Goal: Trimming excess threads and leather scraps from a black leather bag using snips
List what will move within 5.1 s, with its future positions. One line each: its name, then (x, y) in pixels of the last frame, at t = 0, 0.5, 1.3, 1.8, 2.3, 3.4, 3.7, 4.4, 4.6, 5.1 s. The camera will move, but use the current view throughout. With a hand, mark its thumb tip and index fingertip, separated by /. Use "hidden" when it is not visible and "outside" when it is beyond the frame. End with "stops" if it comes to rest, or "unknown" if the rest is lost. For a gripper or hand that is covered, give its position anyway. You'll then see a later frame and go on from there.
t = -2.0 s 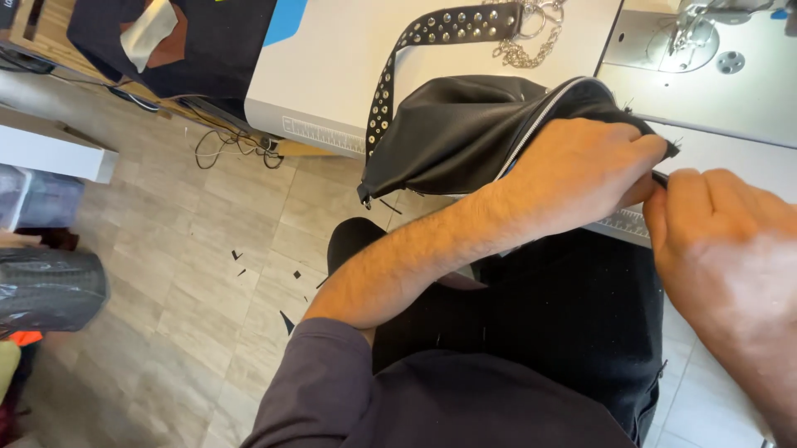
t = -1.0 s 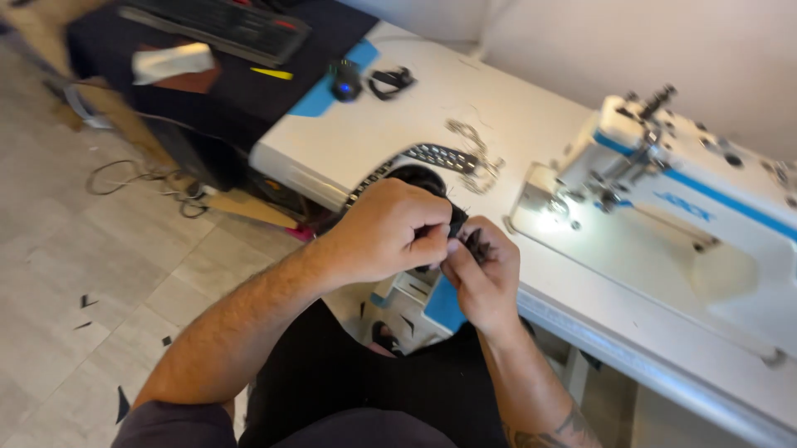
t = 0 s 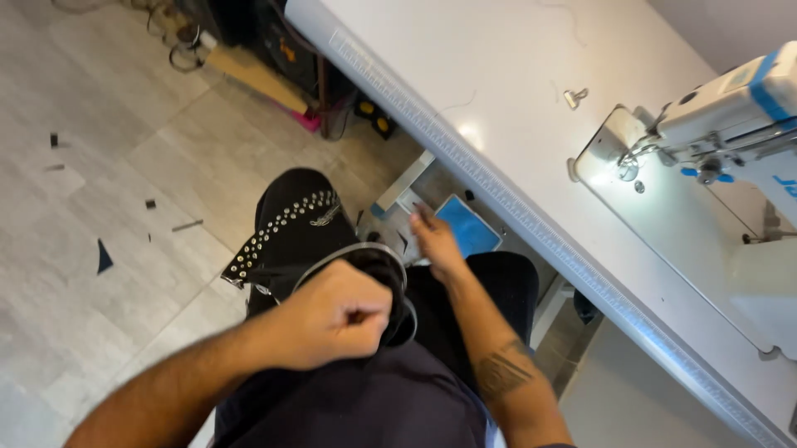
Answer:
black leather bag with studded strap: (336, 259) (332, 247) (352, 277) (341, 259) (308, 246) (338, 284) stops
black thread snips: (460, 267) (474, 255) (461, 341) (458, 323) (426, 316) (412, 353) (406, 352) stops
left hand: (388, 319)/(351, 331) (381, 290)/(347, 301) (428, 312)/(403, 328) (416, 315)/(396, 317) (369, 368)/(427, 294) (373, 368)/(406, 350) (374, 370)/(403, 354) stops
right hand: (413, 216)/(413, 210) (457, 243)/(448, 267) (433, 333)/(448, 352) (432, 319)/(442, 341) (399, 321)/(396, 358) (411, 348)/(430, 344) (408, 349)/(421, 343) (421, 346)/(425, 346) (422, 345)/(424, 347) (415, 346)/(421, 345)

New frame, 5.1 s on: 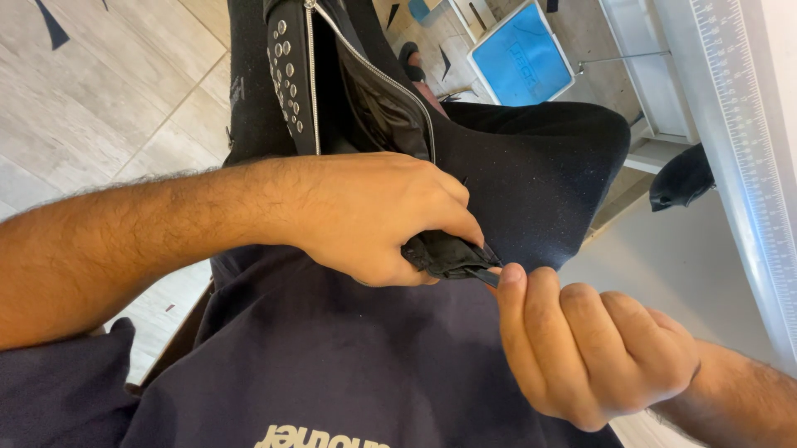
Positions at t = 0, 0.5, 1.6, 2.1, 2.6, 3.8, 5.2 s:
black leather bag with studded strap: (374, 134) (371, 138) (354, 143) (491, 231) outside (541, 94) (551, 95)
black thread snips: (489, 277) (474, 273) (546, 266) (579, 254) outside (603, 159) (578, 155)
left hand: (433, 276)/(468, 266) (433, 275)/(444, 269) (479, 189)/(529, 150) (502, 252)/(500, 191) unknown
right hand: (518, 281)/(523, 273) (498, 277)/(525, 285) (496, 246)/(518, 250) (512, 251)/(535, 229) outside (583, 160)/(639, 116) (562, 163)/(615, 120)

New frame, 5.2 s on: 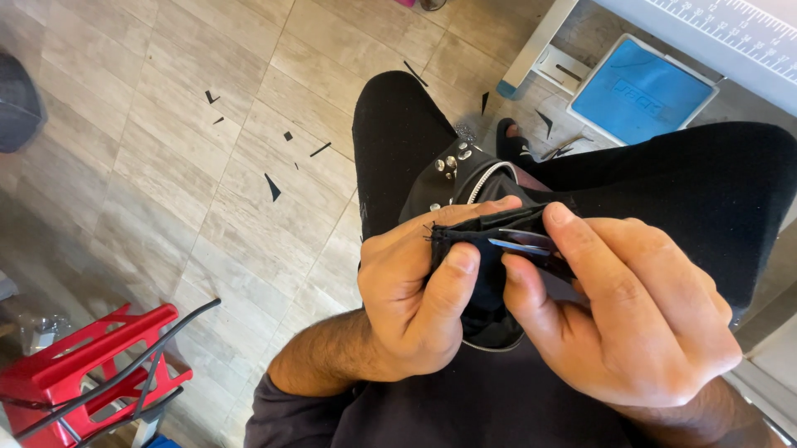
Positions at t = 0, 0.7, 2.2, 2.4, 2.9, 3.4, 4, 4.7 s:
left hand: (465, 251)/(498, 213) (463, 254)/(498, 220) (465, 263)/(496, 235) (465, 263)/(495, 234) (465, 265)/(494, 239) (465, 267)/(494, 231) (473, 273)/(500, 232) (468, 272)/(492, 230)

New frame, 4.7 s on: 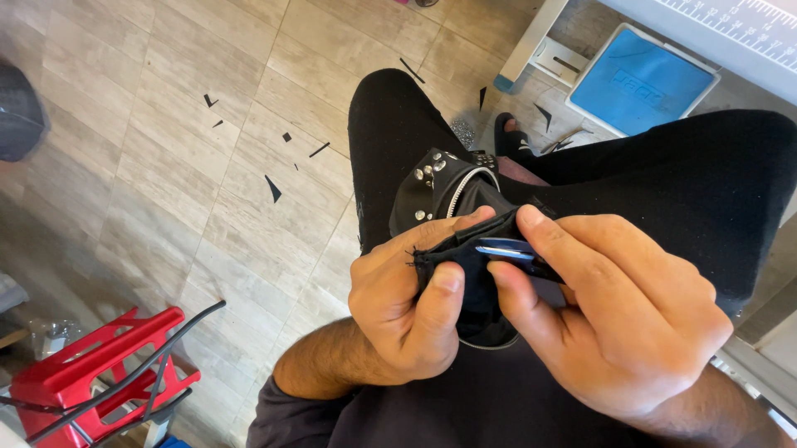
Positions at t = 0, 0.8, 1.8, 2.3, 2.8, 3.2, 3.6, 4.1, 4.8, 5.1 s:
black thread snips: (517, 253) (514, 249) (516, 232) (508, 242) (509, 244) (515, 249) (514, 239) (512, 248) (524, 247) (516, 248)
left hand: (448, 270)/(474, 227) (430, 259)/(458, 250) (436, 263)/(464, 244) (417, 257)/(451, 221) (423, 260)/(455, 237) (430, 265)/(459, 234) (437, 270)/(466, 232) (426, 262)/(459, 228) (426, 268)/(456, 231) (417, 263)/(449, 231)

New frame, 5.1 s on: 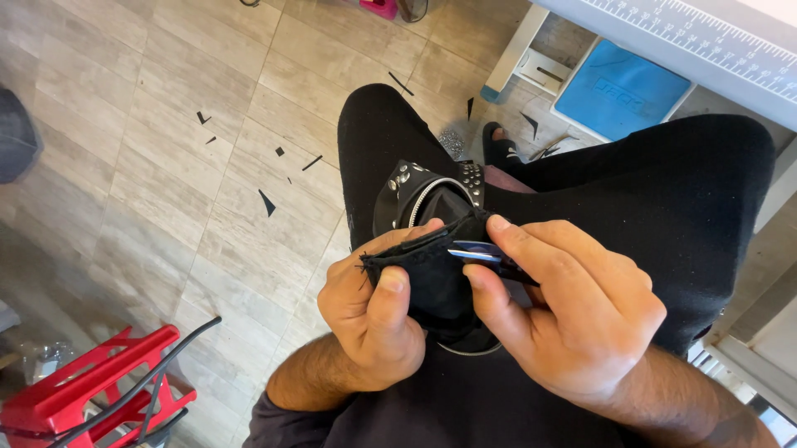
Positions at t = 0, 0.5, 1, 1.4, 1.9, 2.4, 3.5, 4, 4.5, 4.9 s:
left hand: (395, 272)/(428, 241) (400, 278)/(428, 242) (399, 276)/(432, 241) (403, 277)/(429, 241) (419, 302)/(452, 250) (401, 277)/(432, 246) (407, 305)/(447, 255) (389, 283)/(423, 247) (391, 291)/(423, 251) (399, 304)/(431, 261)
right hand: (471, 268)/(503, 228) (463, 258)/(496, 221) (466, 262)/(500, 224) (466, 265)/(500, 225) (490, 254)/(504, 218) (470, 268)/(502, 227) (483, 270)/(507, 230) (471, 279)/(501, 233) stops

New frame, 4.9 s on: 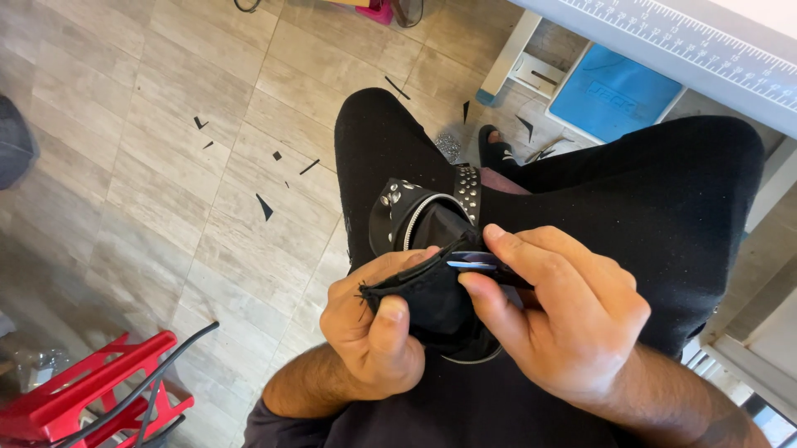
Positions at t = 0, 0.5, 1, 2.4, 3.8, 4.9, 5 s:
black leather bag with studded strap: (430, 255) (429, 248) (429, 274) (369, 327) (396, 305) (408, 308) (408, 306)
black thread snips: (487, 265) (597, 339) (565, 401) outside (456, 446) outside outside
left hand: (393, 302)/(425, 260) (454, 323)/(478, 267) (504, 351)/(512, 305) (383, 361)/(350, 367) (396, 370)/(351, 384) (407, 388)/(361, 399) (417, 385)/(372, 396)
right hand: (466, 277)/(497, 235) (535, 300)/(609, 310) (562, 323)/(598, 368) (387, 421)/(361, 442) (444, 362)/(450, 379) (468, 378)/(464, 387) (461, 382)/(460, 389)

